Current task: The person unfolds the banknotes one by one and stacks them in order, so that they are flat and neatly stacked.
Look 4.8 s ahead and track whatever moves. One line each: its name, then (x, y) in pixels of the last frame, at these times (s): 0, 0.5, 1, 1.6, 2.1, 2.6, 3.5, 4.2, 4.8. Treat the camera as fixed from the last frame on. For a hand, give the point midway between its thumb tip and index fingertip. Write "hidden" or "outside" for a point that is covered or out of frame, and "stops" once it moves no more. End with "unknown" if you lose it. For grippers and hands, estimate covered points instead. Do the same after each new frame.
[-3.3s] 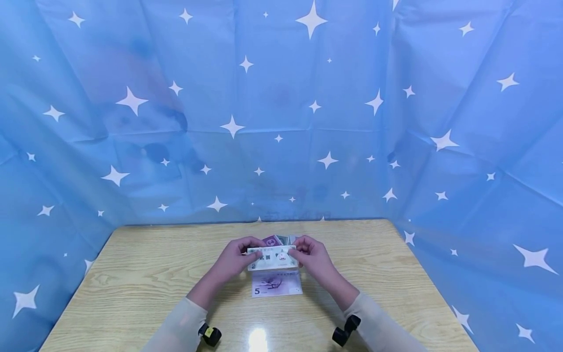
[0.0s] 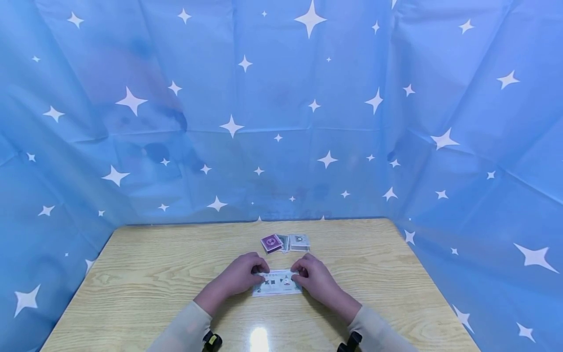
left hand: (273, 277) (273, 276) (275, 270) (291, 241) (304, 237) (304, 239) (307, 234) (303, 236) (297, 232)
right hand: (299, 276) (299, 274) (304, 268) (317, 241) (311, 237) (310, 240) (315, 235) (311, 237) (307, 246)

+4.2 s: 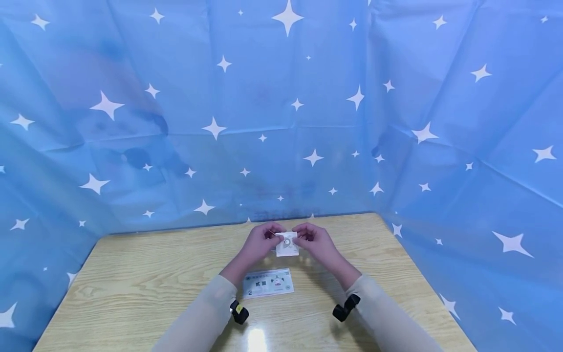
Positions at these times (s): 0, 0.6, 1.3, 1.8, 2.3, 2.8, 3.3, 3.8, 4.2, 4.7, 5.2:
white and beige banknote: (287, 244) (282, 241) (280, 243) (276, 252) (272, 254) (270, 255) (270, 255) (270, 256) (269, 255) (265, 255) (264, 258)
left hand: (291, 235) (285, 232) (282, 240) (282, 244) (278, 245) (277, 245) (277, 245) (276, 245) (274, 244) (267, 247) (261, 250)
right hand: (300, 236) (296, 245) (296, 239) (289, 242) (284, 246) (285, 249) (284, 249) (284, 248) (285, 247) (288, 246) (291, 249)

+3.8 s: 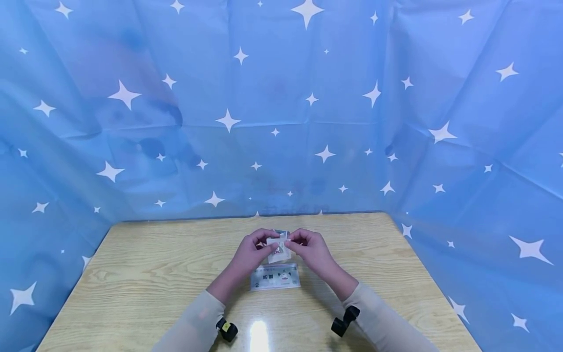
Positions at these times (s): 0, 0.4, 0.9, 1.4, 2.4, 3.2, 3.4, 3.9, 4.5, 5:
white and beige banknote: (279, 250) (278, 249) (275, 250) (273, 252) (274, 264) (275, 273) stops
left hand: (285, 240) (283, 239) (276, 241) (270, 244) (270, 256) (272, 266) (272, 267) stops
right hand: (293, 243) (294, 242) (298, 242) (300, 245) (296, 254) (296, 263) (296, 264) stops

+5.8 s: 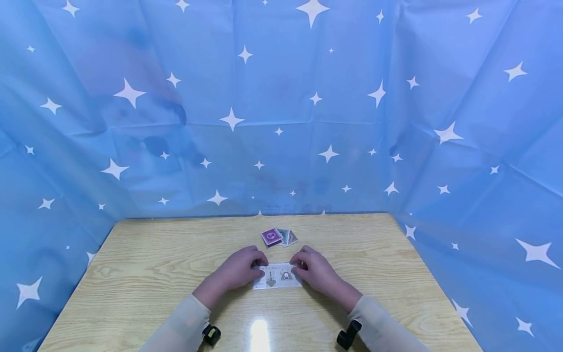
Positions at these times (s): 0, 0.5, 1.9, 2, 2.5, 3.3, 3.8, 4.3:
magenta banknote: (272, 237) (272, 237) (272, 237) (272, 237) (271, 238) (274, 234) (278, 239) (275, 249)
left hand: (272, 271) (271, 267) (275, 238) (275, 237) (274, 233) (274, 231) (277, 243) (278, 243)
right hand: (298, 268) (298, 266) (285, 240) (284, 241) (285, 241) (288, 236) (289, 234) (286, 244)

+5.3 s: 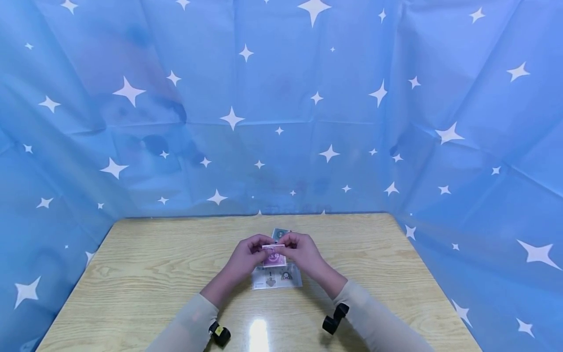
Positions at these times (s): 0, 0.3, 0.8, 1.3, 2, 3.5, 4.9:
magenta banknote: (274, 256) (276, 256) (276, 256) (278, 256) (274, 255) (276, 266) (276, 276)
left hand: (280, 248) (281, 248) (281, 250) (281, 248) (274, 249) (276, 260) (275, 268)
right hand: (282, 249) (283, 248) (286, 248) (288, 247) (295, 246) (294, 258) (293, 269)

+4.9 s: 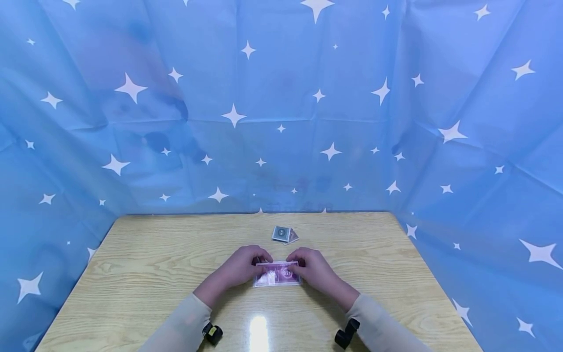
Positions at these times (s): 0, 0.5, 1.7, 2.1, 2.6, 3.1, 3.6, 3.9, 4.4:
left hand: (276, 266) (275, 268) (276, 247) (280, 229) (286, 230) (286, 233) (286, 233) (285, 229) (287, 224)
right hand: (294, 267) (293, 267) (297, 249) (296, 234) stops

